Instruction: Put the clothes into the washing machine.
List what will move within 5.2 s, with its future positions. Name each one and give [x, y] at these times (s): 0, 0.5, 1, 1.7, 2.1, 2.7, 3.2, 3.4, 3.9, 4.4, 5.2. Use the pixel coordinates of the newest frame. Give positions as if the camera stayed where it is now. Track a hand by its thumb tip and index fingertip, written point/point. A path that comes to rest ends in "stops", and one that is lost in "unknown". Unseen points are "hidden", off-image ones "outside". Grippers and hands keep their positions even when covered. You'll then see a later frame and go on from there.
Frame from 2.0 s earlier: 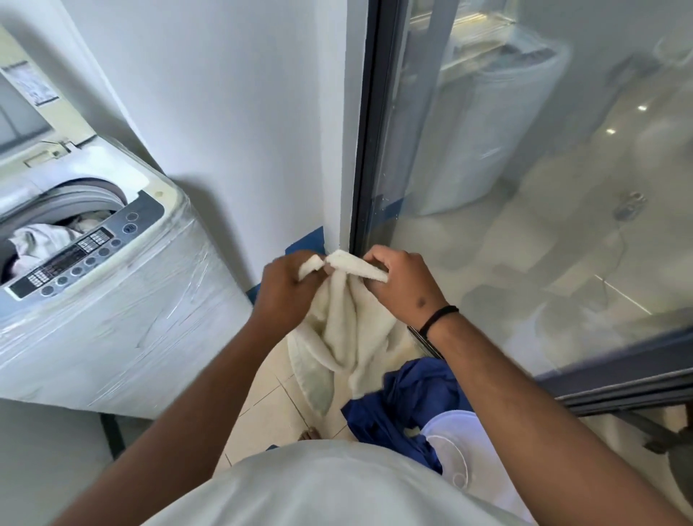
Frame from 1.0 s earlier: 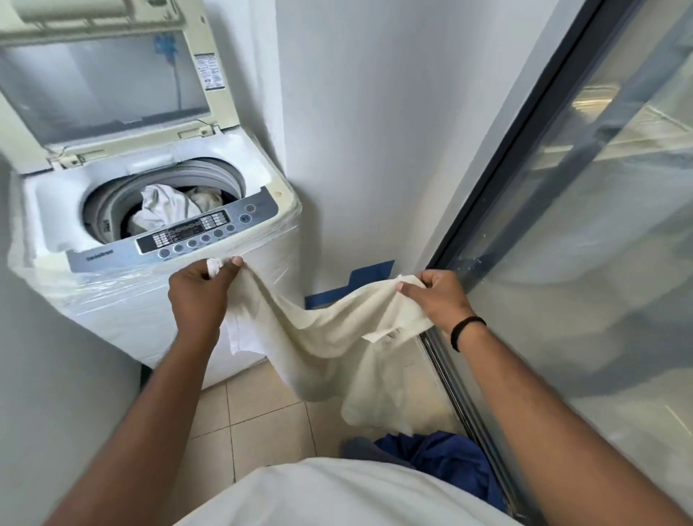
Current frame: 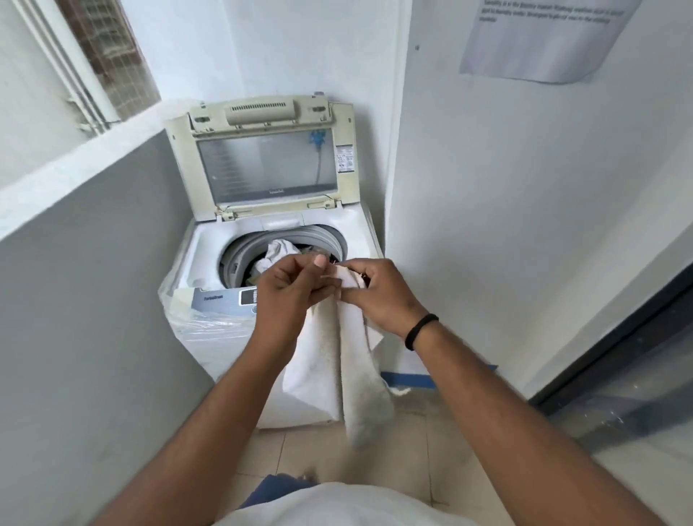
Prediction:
white towel: [334, 352] [307, 235] [271, 263] [261, 251] [258, 227] [269, 215] [283, 263] [279, 260] [281, 266] stops
left hand: [322, 262]/[327, 265] [273, 264]/[257, 272] [253, 267]/[247, 255] [250, 224]/[246, 238] [235, 217]/[239, 202] [241, 185]/[245, 173] [258, 282]/[260, 282] [268, 272]/[267, 273] [237, 251]/[238, 251] [229, 247]/[225, 243] [232, 245]/[223, 248]
right hand: [333, 291]/[328, 271] [324, 148]/[319, 138] [294, 229]/[310, 207] [292, 267]/[295, 241] [308, 186]/[304, 189] [310, 167]/[309, 169] [310, 273]/[316, 280] [292, 251]/[296, 253] [297, 293]/[301, 290] [282, 280]/[286, 280] [253, 292]/[265, 274]

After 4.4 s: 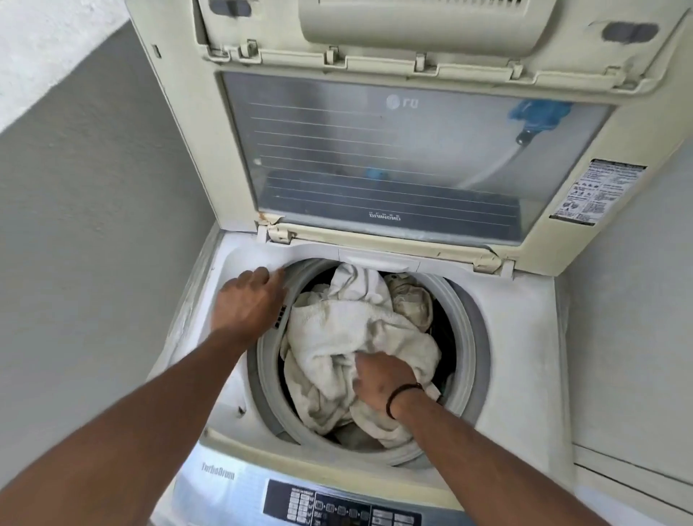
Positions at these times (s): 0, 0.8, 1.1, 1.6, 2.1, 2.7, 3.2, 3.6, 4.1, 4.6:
white towel: [352, 352] [359, 339] [352, 353] [348, 367] [348, 367] [348, 367] hidden hidden hidden hidden
left hand: [278, 291]/[272, 280] [284, 289]/[269, 286] [285, 294]/[267, 290] [278, 292]/[267, 293] outside outside outside outside outside outside
right hand: [354, 378]/[360, 365] [304, 367]/[329, 330] [344, 413]/[356, 411] [374, 367]/[370, 370] outside outside outside outside outside outside

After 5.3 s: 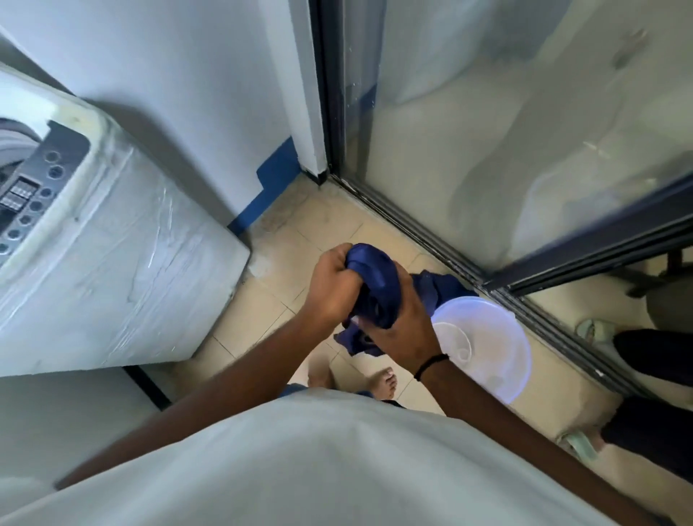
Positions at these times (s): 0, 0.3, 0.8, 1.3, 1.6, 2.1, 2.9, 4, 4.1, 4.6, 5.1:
dark blue eyelet curtain: [377, 293] [381, 270] [342, 282] [307, 255] [315, 266] [341, 266] [317, 262] [312, 234] [313, 242] [322, 269] [284, 216]
left hand: [350, 275]/[370, 266] [361, 286]/[318, 200] [314, 238]/[305, 222] [220, 138]/[150, 59] [270, 235]/[238, 181] [301, 237]/[296, 265] [322, 179]/[235, 131] [232, 96]/[266, 112] [235, 120]/[245, 131] [251, 267]/[260, 288] [206, 183]/[226, 181]
right hand: [354, 318]/[376, 272] [374, 237]/[367, 242] [360, 191]/[371, 239] [323, 267]/[339, 278] [324, 224]/[325, 238] [279, 184]/[273, 177] [326, 175]/[324, 185] [304, 202]/[322, 214] [315, 189]/[339, 210] [338, 112]/[323, 130] [329, 230]/[357, 204]

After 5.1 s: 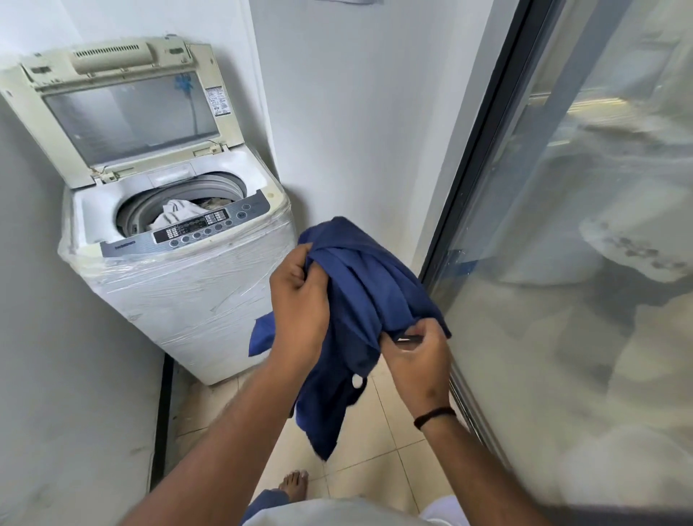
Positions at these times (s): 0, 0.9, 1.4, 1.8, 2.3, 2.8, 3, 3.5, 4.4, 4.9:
dark blue eyelet curtain: [352, 314] [404, 273] [372, 314] [344, 290] [292, 248] [187, 144] [120, 127] [183, 181] [170, 172] [164, 174]
left hand: [322, 265]/[333, 270] [298, 331]/[293, 308] [328, 285]/[329, 285] [320, 222]/[314, 233] [221, 167]/[200, 177] [178, 190]/[170, 186] [152, 161]/[156, 152] [99, 90]/[135, 110] [142, 172]/[137, 172] [152, 165]/[126, 151]
right hand: [375, 336]/[404, 330] [446, 236]/[442, 223] [386, 292]/[351, 282] [384, 298]/[391, 272] [338, 302]/[340, 302] [218, 92]/[206, 80] [120, 82]/[108, 69] [179, 165]/[202, 151] [171, 113]/[173, 126] [161, 207]/[167, 211]

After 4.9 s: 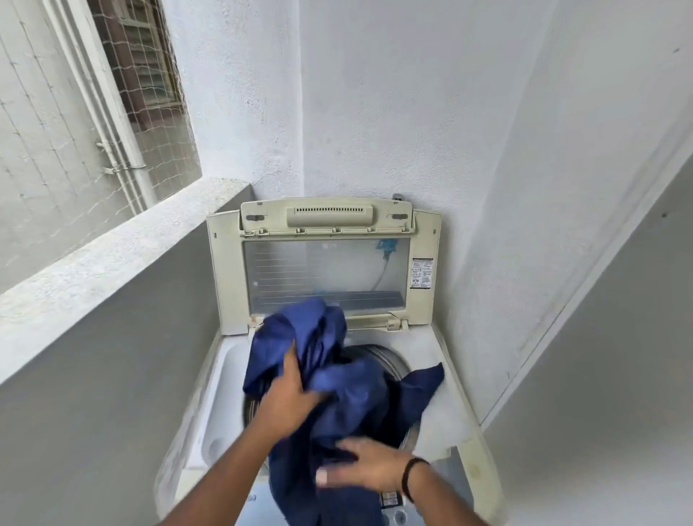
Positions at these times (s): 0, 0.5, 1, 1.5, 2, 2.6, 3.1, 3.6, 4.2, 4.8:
dark blue eyelet curtain: [336, 401] [325, 424] [331, 401] [342, 406] [328, 412] [319, 421] [319, 423] [329, 425] stops
left hand: [326, 387]/[301, 345] [297, 460]/[291, 433] [290, 410]/[288, 391] [328, 408]/[331, 381] [312, 368]/[313, 353] [312, 419]/[319, 396] [315, 390]/[312, 370] [310, 397]/[308, 380] [299, 404]/[296, 403] [316, 362]/[312, 357]
right hand: [316, 479]/[318, 460] [364, 356]/[373, 371] [353, 441]/[344, 449] [342, 393]/[378, 356] [341, 360]/[347, 365] [331, 433]/[328, 419] [319, 419]/[331, 408] [346, 480]/[336, 492] [337, 387]/[339, 380] [315, 369]/[318, 370]

